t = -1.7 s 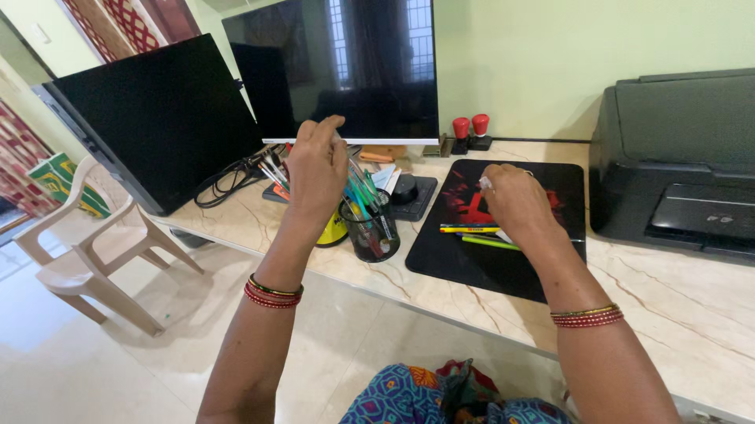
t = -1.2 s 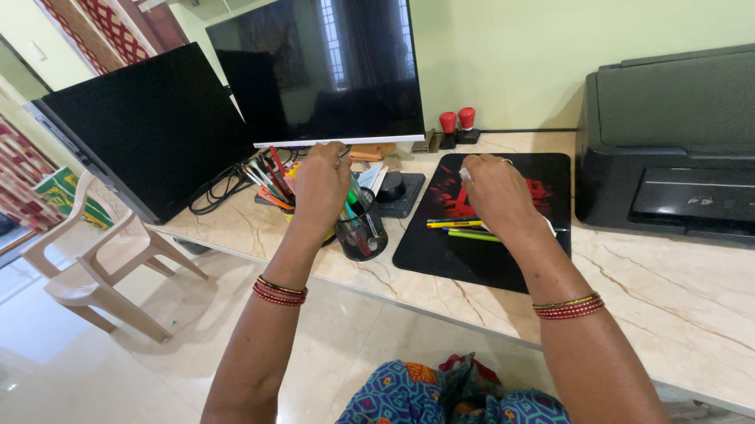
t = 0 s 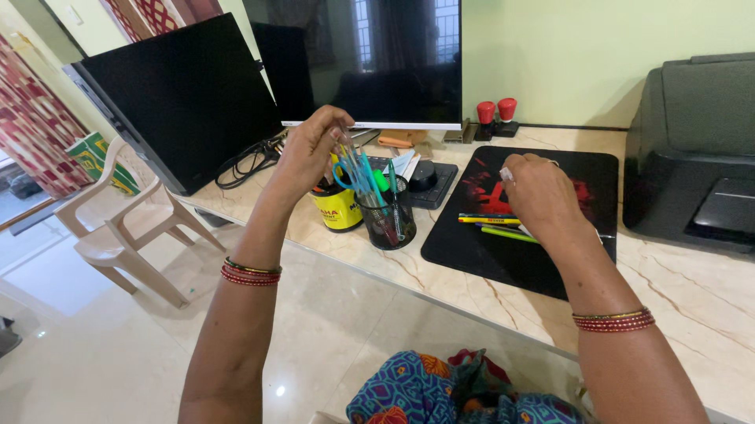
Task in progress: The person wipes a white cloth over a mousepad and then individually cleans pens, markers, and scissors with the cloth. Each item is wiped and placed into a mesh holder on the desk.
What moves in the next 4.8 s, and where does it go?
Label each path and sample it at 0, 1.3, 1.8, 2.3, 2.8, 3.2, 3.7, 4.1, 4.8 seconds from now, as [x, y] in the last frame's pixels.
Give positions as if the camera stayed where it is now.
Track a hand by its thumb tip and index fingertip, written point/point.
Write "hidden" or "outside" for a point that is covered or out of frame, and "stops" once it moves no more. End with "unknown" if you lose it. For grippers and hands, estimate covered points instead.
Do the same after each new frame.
white cloth: [506, 174] [568, 132] [556, 140] [542, 195] [504, 212] [527, 202] [510, 205] [505, 208] [510, 236]
yellow pen: [490, 220] [490, 220] [524, 203] [488, 174] [482, 154] [505, 151] [518, 131] [510, 122] [474, 139]
blue pencil: [486, 216] [486, 216] [487, 182] [488, 157] [482, 155] [476, 153] [476, 147] [456, 149] [441, 148]
left hand: [338, 128]/[350, 124] [504, 203]/[505, 192] [517, 219]/[521, 203] [514, 180]/[516, 175] [510, 169]/[517, 162] [519, 176]/[528, 173] [512, 172]/[518, 164] [498, 164]/[493, 162] [494, 154]/[494, 151]
right hand: [505, 172]/[513, 174] [554, 140]/[571, 123] [548, 146]/[560, 129] [546, 138]/[555, 138] [502, 159]/[502, 150] [544, 135]/[539, 138] [510, 157]/[514, 151] [505, 158]/[512, 158] [490, 183]/[495, 168]

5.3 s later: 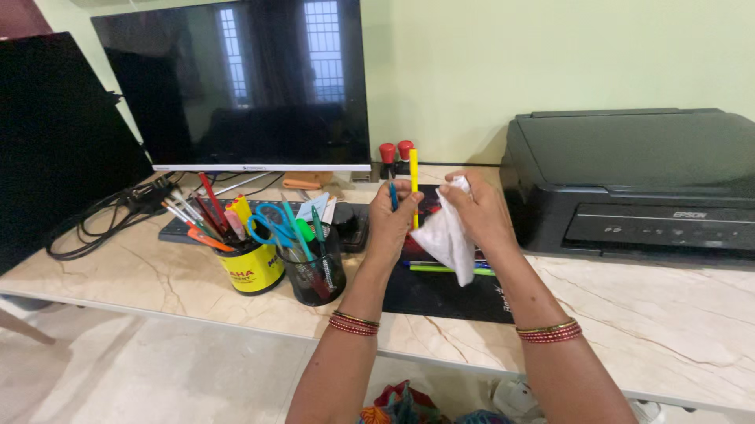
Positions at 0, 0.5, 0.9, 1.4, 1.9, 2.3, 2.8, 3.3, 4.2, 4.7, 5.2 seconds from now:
white cloth: [448, 233] [461, 229] [450, 233] [455, 233] [461, 254] [463, 260] [465, 262] [467, 264] [461, 199] [439, 196] [464, 214]
yellow pen: [414, 188] [462, 196] [467, 172] [453, 174] [324, 179] [294, 230] [300, 255] stops
blue pencil: [393, 196] [426, 211] [425, 203] [394, 203] [260, 177] [276, 193] [295, 209] [295, 216] [424, 182] [395, 187] [445, 205]
left hand: [419, 194]/[412, 189] [448, 218]/[444, 212] [442, 207]/[440, 202] [415, 199]/[409, 193] [294, 173]/[280, 173] [285, 198]/[265, 193] [299, 217]/[286, 215] [303, 221]/[291, 202] [444, 187]/[443, 186] [414, 183]/[407, 180] [471, 218]/[456, 196]
right hand: [446, 192]/[450, 186] [467, 174]/[468, 177] [449, 182]/[449, 180] [464, 170]/[459, 173] [441, 200]/[436, 200] [442, 209]/[437, 205] [442, 213]/[437, 207] [443, 214]/[439, 209] [498, 167]/[478, 166] [446, 203]/[444, 197] [468, 184]/[463, 188]

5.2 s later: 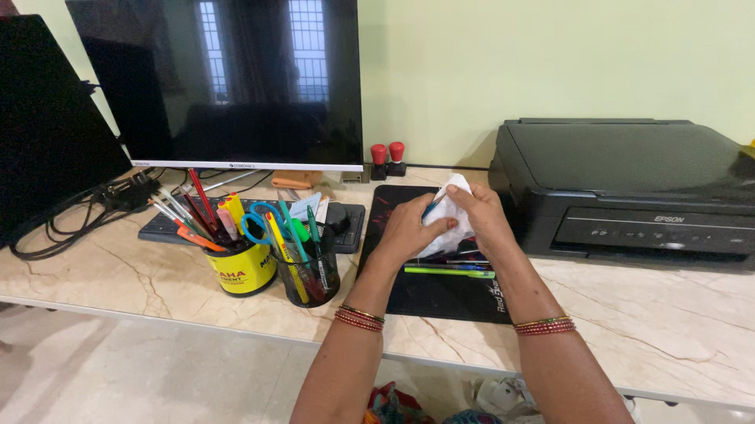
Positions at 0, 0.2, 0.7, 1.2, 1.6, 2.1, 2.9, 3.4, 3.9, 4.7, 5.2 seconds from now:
white cloth: [448, 217] [444, 213] [446, 203] [443, 189] [441, 191] [440, 195] [440, 193] [421, 216] [408, 216] [418, 222] [413, 220]
blue pencil: [431, 208] [419, 203] [415, 193] [424, 193] [434, 179] [436, 176] [422, 178] [413, 179] [404, 184] [398, 169] [288, 207]
left hand: [456, 221]/[440, 199] [448, 205]/[444, 198] [425, 202]/[429, 183] [429, 194]/[428, 182] [430, 207]/[432, 190] [419, 197]/[429, 190] [414, 187]/[423, 192] [406, 182]/[415, 180] [390, 177]/[410, 179] [401, 185]/[402, 169] [303, 224]/[286, 194]
right hand: [452, 188]/[447, 192] [459, 177]/[456, 172] [443, 195]/[447, 182] [456, 197]/[453, 175] [457, 198]/[451, 177] [459, 204]/[451, 180] [456, 196]/[449, 176] [432, 216]/[420, 198] [424, 222]/[411, 206] [431, 229]/[420, 215] [437, 227]/[426, 214]

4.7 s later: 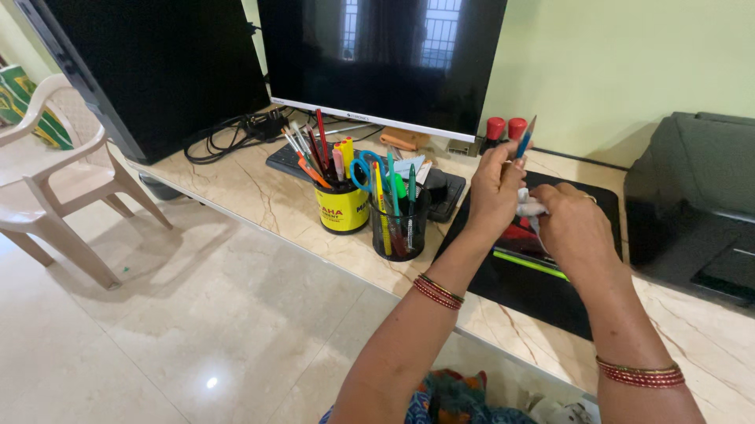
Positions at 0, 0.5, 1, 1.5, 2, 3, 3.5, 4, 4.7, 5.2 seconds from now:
white cloth: [530, 207] [525, 203] [525, 205] [523, 206] [528, 203] [596, 168] [571, 187] [573, 193] [599, 193] [587, 193]
blue pencil: [523, 145] [407, 156] [392, 169] [391, 170] [386, 175] hidden hidden hidden hidden hidden
black pen: hidden hidden hidden hidden hidden [549, 232] [555, 173] [557, 185] [565, 201] [595, 174]
left hand: [521, 163]/[527, 147] [416, 176]/[408, 143] [391, 188]/[382, 121] [393, 184]/[387, 129] [385, 185]/[384, 153] [531, 234]/[532, 229] [538, 207]/[543, 196] [545, 214]/[547, 207] [558, 213]/[556, 200] [559, 203]/[562, 202]
right hand: [542, 217]/[534, 200] [551, 217]/[542, 200] [548, 219]/[542, 204] [543, 219]/[539, 203] [553, 216]/[545, 198] [610, 188]/[618, 165] [576, 184]/[587, 170] [573, 180]/[567, 172] [612, 166]/[607, 159] [596, 171]/[593, 165]

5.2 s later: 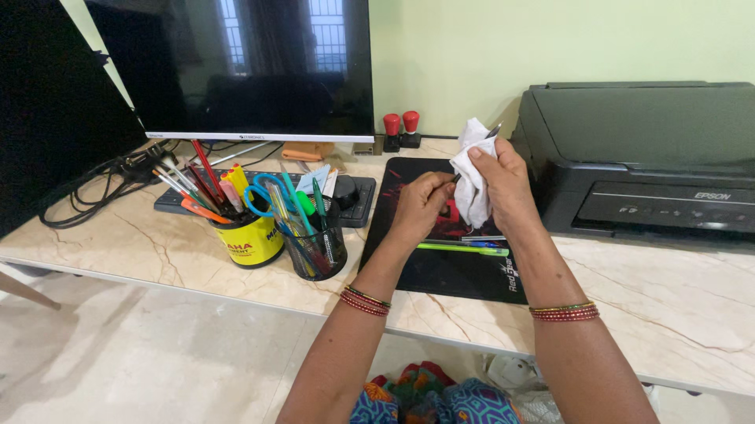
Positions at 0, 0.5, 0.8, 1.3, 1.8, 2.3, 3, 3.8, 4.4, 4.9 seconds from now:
white cloth: [473, 172] [482, 171] [479, 173] [458, 186] [475, 178] [448, 185] [508, 212] [451, 178] [452, 184] [450, 186]
black pen: [475, 153] [487, 150] [487, 151] [473, 146] [493, 143] [455, 156] [427, 171] [395, 173] [292, 214] [304, 240]
left hand: [453, 185]/[456, 184] [453, 187]/[454, 184] [456, 188]/[461, 189] [446, 192]/[442, 184] [458, 189]/[461, 192] [426, 170]/[421, 160] [426, 163]/[424, 162] [374, 158]/[378, 151] [268, 180]/[264, 171] [286, 203]/[284, 182]
right hand: [475, 151]/[471, 145] [486, 145]/[485, 140] [484, 147]/[482, 142] [459, 162]/[456, 162] [478, 151]/[476, 146] [449, 178]/[465, 172] [441, 183]/[440, 169] [465, 182]/[463, 173] [466, 188]/[465, 179] [460, 194]/[461, 180]

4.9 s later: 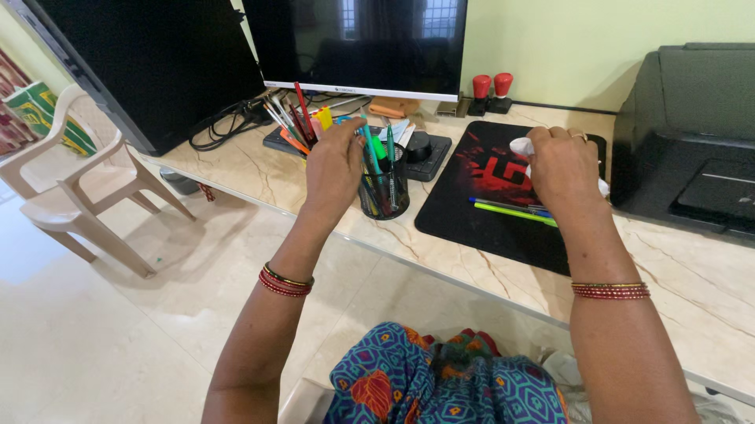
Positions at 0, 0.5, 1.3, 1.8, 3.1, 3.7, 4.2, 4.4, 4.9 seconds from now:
white cloth: [521, 147] [520, 147] [542, 130] [539, 131] [537, 151] [545, 147] [550, 145] [549, 145] [539, 151]
clear pen with blue cap: [531, 210] [531, 210] [531, 210] [533, 205] [532, 117] [544, 123] [549, 113] [548, 116] [547, 109]
left hand: [360, 139]/[361, 122] [366, 151]/[369, 131] [518, 202]/[521, 196] [504, 203]/[507, 198] [511, 149]/[515, 141] [517, 152]/[519, 151] [520, 155]/[524, 150] [519, 158]/[522, 158] [517, 160]/[524, 160]
right hand: [531, 156]/[535, 142] [530, 157]/[533, 143] [553, 139]/[556, 123] [546, 143]/[551, 126] [573, 107]/[556, 103] [586, 99]/[570, 92] [579, 100]/[568, 100] [575, 98]/[569, 101] [555, 106]/[553, 109]

